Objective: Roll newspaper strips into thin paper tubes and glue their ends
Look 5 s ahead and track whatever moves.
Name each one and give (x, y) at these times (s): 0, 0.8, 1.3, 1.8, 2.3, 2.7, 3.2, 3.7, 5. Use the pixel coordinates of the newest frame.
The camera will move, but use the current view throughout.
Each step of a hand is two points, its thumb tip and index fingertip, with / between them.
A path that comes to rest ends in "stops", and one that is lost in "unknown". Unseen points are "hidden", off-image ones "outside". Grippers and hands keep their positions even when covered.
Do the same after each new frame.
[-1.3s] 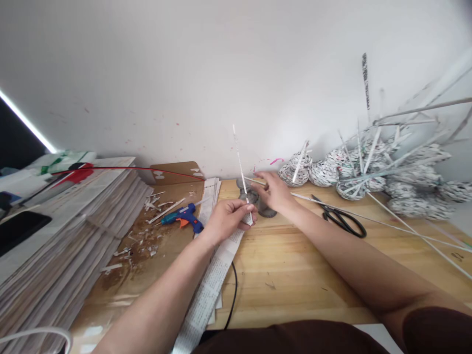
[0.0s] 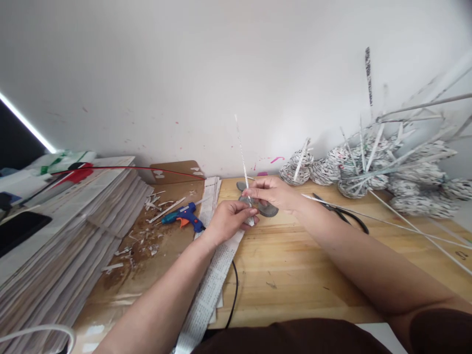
newspaper strip rolled into a thin tube: (246, 177) (252, 173) (250, 171) (252, 164) (253, 159) (254, 154) (261, 152) (267, 143) (257, 142)
left hand: (260, 210)/(259, 218) (260, 211)/(259, 217) (261, 212)/(259, 217) (263, 214)/(261, 220) (263, 214)/(260, 218) (263, 215)/(261, 219) (264, 217)/(262, 223) stops
right hand: (243, 193)/(249, 197) (245, 193)/(253, 195) (246, 191)/(249, 196) (249, 188)/(254, 194) (249, 190)/(251, 195) (251, 181)/(255, 188) (256, 172)/(254, 177) (258, 170)/(257, 179) (254, 179)/(255, 185)

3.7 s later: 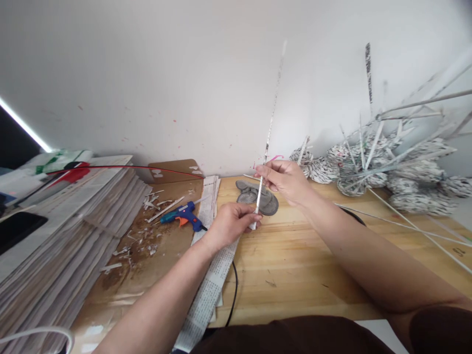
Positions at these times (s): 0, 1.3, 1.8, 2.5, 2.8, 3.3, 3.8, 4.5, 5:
newspaper strip rolled into a thin tube: (268, 141) (257, 140) (256, 142) (260, 127) (259, 124) (251, 110) (290, 123) (313, 133) (306, 129)
left hand: (264, 216)/(263, 223) (265, 217)/(267, 219) (267, 219)/(267, 220) (266, 218)/(266, 220) (266, 219)/(266, 220) (263, 216)/(263, 220) (268, 227)/(267, 231) (271, 232)/(270, 236) (271, 233)/(270, 234)
right hand: (258, 168)/(257, 177) (254, 177)/(255, 184) (254, 179)/(253, 187) (252, 185)/(259, 189) (253, 181)/(256, 188) (249, 187)/(248, 191) (261, 203)/(261, 205) (271, 207)/(273, 207) (270, 210)/(269, 209)

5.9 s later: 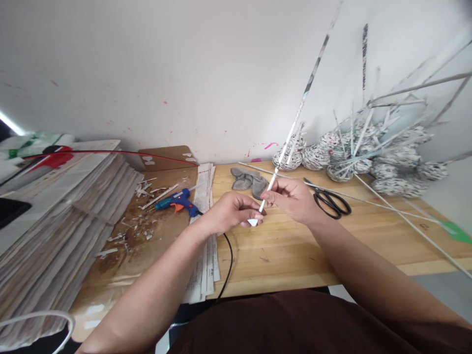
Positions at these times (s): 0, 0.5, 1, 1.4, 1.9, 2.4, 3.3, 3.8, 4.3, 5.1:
newspaper strip rolled into a thin tube: (299, 111) (303, 109) (286, 102) (236, 81) (250, 75) (258, 89) (286, 85) (315, 93) (322, 130) (289, 180)
left hand: (266, 218)/(265, 217) (266, 218)/(267, 218) (262, 211)/(263, 214) (251, 193)/(256, 194) (253, 196)/(255, 199) (254, 200)/(254, 204) (249, 200)/(250, 198) (245, 191)/(243, 190) (237, 186)/(234, 182) (209, 163)/(210, 165)
right hand: (262, 196)/(264, 197) (263, 201)/(259, 198) (266, 181)/(261, 181) (253, 184)/(255, 184) (250, 168)/(243, 173) (245, 178)/(244, 181) (247, 178)/(250, 175) (247, 176)/(246, 174) (250, 168)/(256, 174) (244, 168)/(242, 181)

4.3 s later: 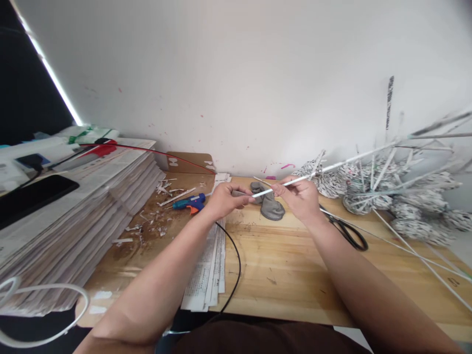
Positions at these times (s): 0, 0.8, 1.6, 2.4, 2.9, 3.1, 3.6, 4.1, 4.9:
newspaper strip rolled into a thin tube: (347, 162) (308, 203) (285, 218) (283, 218) (287, 231) (284, 224) (282, 226) (280, 220) (298, 245)
left hand: (255, 200)/(252, 196) (232, 174)/(233, 176) (214, 167)/(218, 172) (210, 168)/(216, 173) (212, 168)/(219, 173) (214, 169)/(219, 174) (217, 171)/(222, 175) (206, 168)/(212, 170) (214, 169)/(220, 173)
right hand: (272, 186)/(276, 192) (266, 184)/(261, 196) (257, 201)/(256, 209) (257, 203)/(258, 210) (255, 201)/(254, 215) (252, 205)/(254, 211) (253, 203)/(253, 215) (260, 200)/(260, 216) (280, 225)/(277, 238)

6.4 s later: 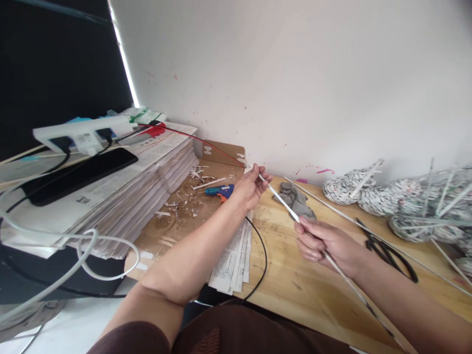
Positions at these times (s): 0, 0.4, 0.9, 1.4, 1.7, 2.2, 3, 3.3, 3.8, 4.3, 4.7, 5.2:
newspaper strip rolled into a thin tube: (330, 260) (329, 266) (331, 268) (315, 265) (313, 268) (313, 266) (308, 267) (310, 267) (301, 263) (297, 264) (297, 266) (294, 270)
left hand: (258, 164)/(263, 169) (261, 166)/(267, 170) (266, 176)/(272, 176) (255, 190)/(260, 188) (256, 192)/(260, 189) (262, 195)/(265, 191) (262, 196)/(266, 191) (260, 194)/(263, 188) (259, 194)/(262, 188) (259, 194)/(262, 190) (263, 195)/(265, 194) (265, 200)/(266, 199)
right hand: (299, 219)/(297, 233) (296, 216)/(291, 229) (290, 220)/(291, 228) (278, 217)/(275, 232) (276, 215)/(273, 232) (273, 213)/(271, 227) (272, 209)/(270, 220) (266, 215)/(269, 226) (263, 216)/(268, 225) (268, 207)/(267, 217) (256, 190)/(257, 191) (255, 193)/(258, 196)

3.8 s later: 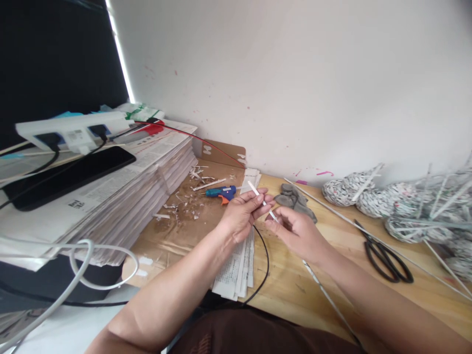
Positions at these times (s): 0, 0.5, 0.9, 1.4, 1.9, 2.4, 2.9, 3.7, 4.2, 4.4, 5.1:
newspaper strip rolled into a thin tube: (309, 268) (304, 269) (305, 271) (301, 275) (272, 279) (257, 278) (261, 275) (262, 277) (260, 277) (260, 277) (258, 280)
blue hot glue gun: (226, 193) (226, 193) (226, 193) (226, 193) (226, 193) (228, 188) (244, 189) (253, 189) (257, 187) (254, 190) (252, 187)
left hand: (264, 197)/(267, 191) (264, 197)/(267, 193) (269, 198)/(270, 198) (272, 204)/(271, 203) (227, 218)/(220, 216) (205, 222)/(202, 220) (210, 212)/(207, 206) (212, 212)/(209, 207) (211, 212)/(209, 207) (210, 212)/(208, 207) (212, 214)/(209, 211)
right hand: (269, 220)/(273, 229) (273, 211)/(271, 220) (261, 193)/(262, 194) (259, 196)/(262, 199) (233, 196)/(241, 201) (231, 200)/(232, 201) (251, 211)/(251, 202) (259, 212)/(261, 199) (263, 210)/(266, 194) (261, 213)/(264, 197) (259, 208)/(260, 202)

